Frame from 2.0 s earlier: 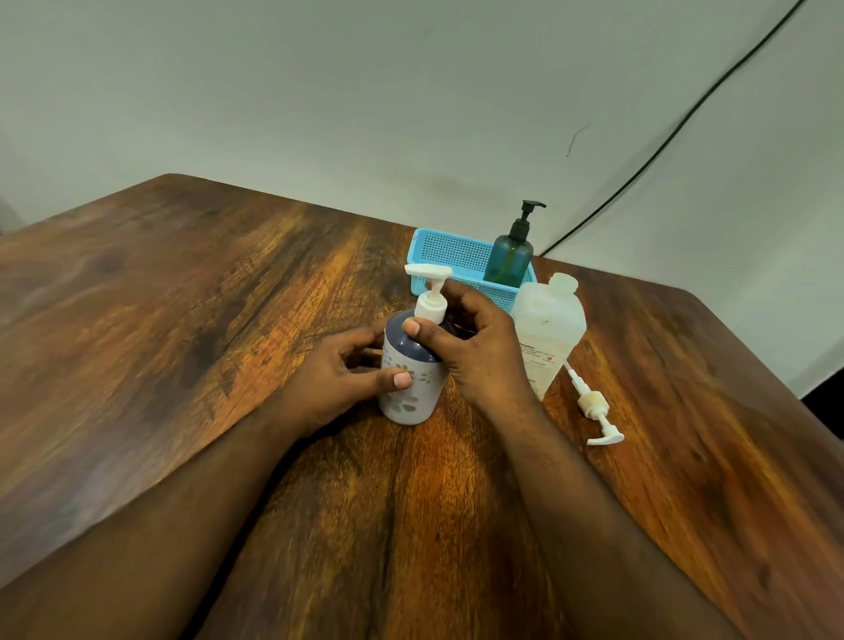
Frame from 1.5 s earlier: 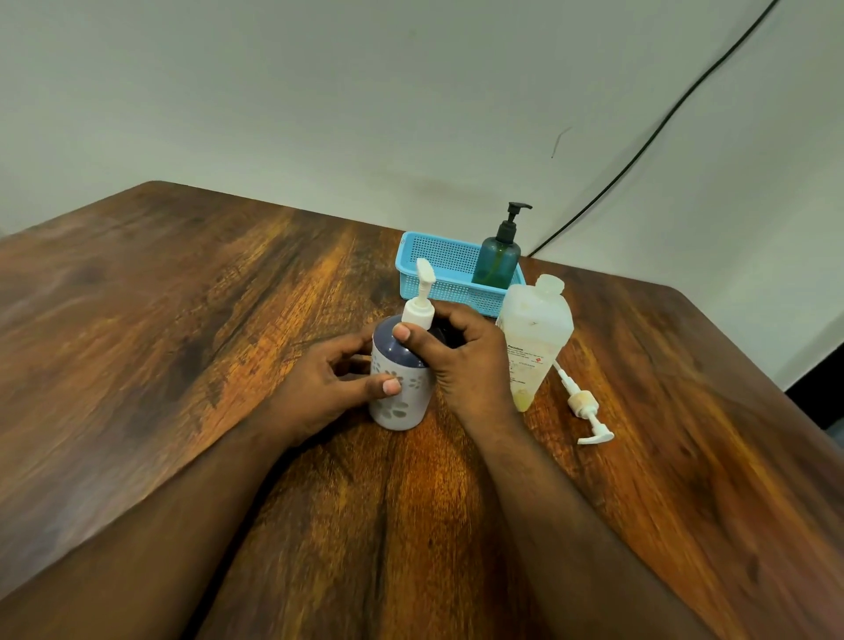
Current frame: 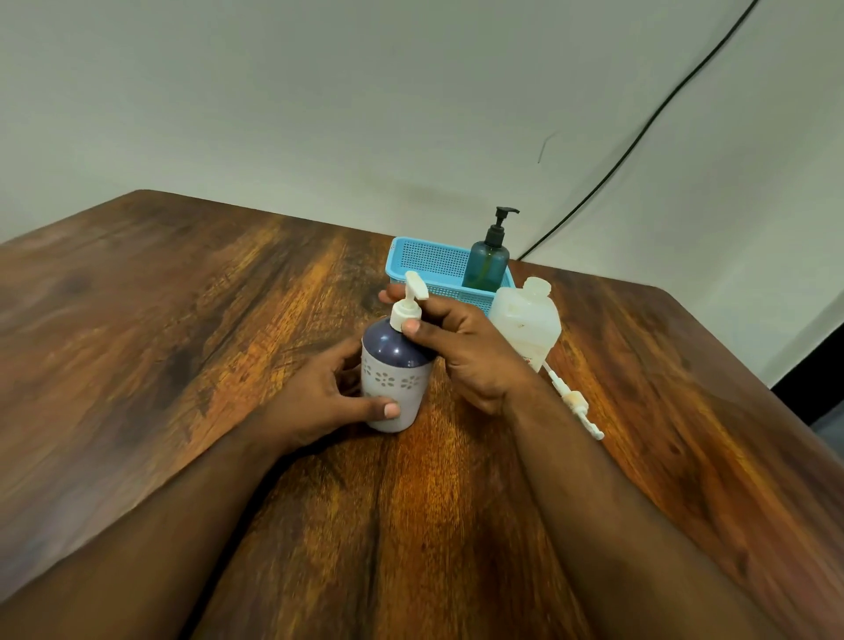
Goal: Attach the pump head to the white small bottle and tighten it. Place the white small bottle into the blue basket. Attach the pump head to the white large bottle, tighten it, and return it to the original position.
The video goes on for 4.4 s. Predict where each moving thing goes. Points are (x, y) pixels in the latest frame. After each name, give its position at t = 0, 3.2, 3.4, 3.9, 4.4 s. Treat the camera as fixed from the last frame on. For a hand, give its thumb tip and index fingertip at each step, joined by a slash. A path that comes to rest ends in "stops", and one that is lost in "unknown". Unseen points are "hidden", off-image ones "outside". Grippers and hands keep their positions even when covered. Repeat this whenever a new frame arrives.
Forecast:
small white and purple bottle: (394, 377) (429, 251) stops
small white pump head: (410, 300) (439, 204) stops
large white translucent bottle: (525, 326) (525, 326) (525, 326) (519, 349) (497, 344)
white pump head with cream collar: (575, 402) (575, 402) (575, 402) (587, 380) (664, 223)
left hand: (390, 413)/(392, 342) (400, 389)/(437, 336) (485, 413)/(496, 336) (526, 378)/(486, 306) (509, 335)/(478, 274)
right hand: (404, 327)/(392, 291) (508, 219)/(519, 213) (570, 273)/(581, 274) (574, 382)/(584, 375) (673, 246)/(668, 202)

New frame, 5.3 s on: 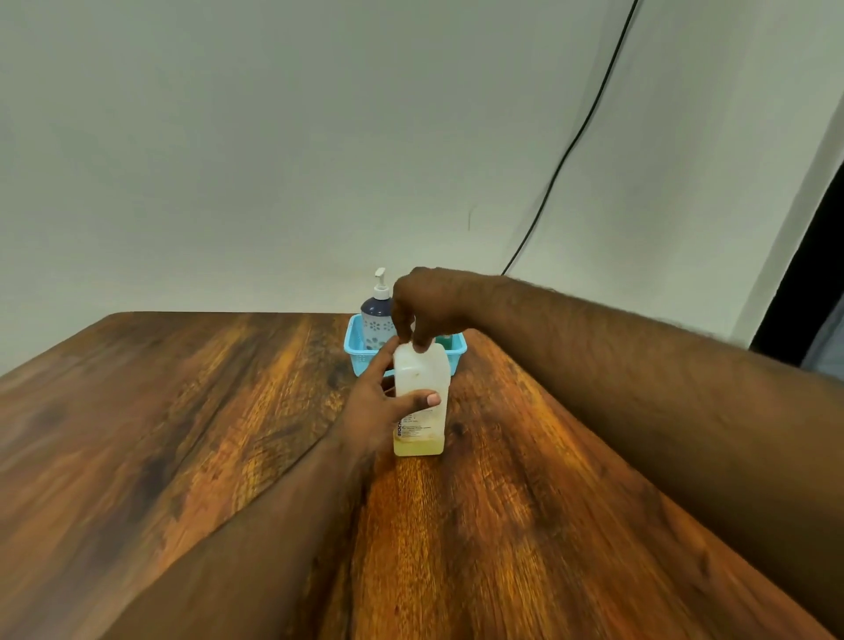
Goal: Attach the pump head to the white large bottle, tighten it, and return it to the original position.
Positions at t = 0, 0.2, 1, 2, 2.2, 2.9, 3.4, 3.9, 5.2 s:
large white translucent bottle: (421, 399) (420, 397) (423, 398) (419, 398) (419, 398) (419, 394) (417, 394) (412, 395) (604, 302)
white pump head with cream collar: (421, 330) (421, 337) (424, 323) (423, 322) (423, 321) (420, 317) (411, 316) (407, 316) (622, 244)
left hand: (436, 390)/(401, 338) (431, 392)/(401, 345) (423, 424)/(415, 381) (424, 421)/(416, 384) (423, 419)/(416, 384) (429, 421)/(405, 376) (427, 420)/(404, 374) (421, 423)/(405, 381) (561, 390)/(541, 351)
right hand: (413, 342)/(401, 333) (409, 340)/(403, 334) (436, 304)/(419, 294) (404, 349)/(420, 329) (405, 349)/(426, 321) (403, 342)/(410, 323) (400, 338)/(400, 322) (392, 348)/(382, 330) (583, 299)/(622, 264)

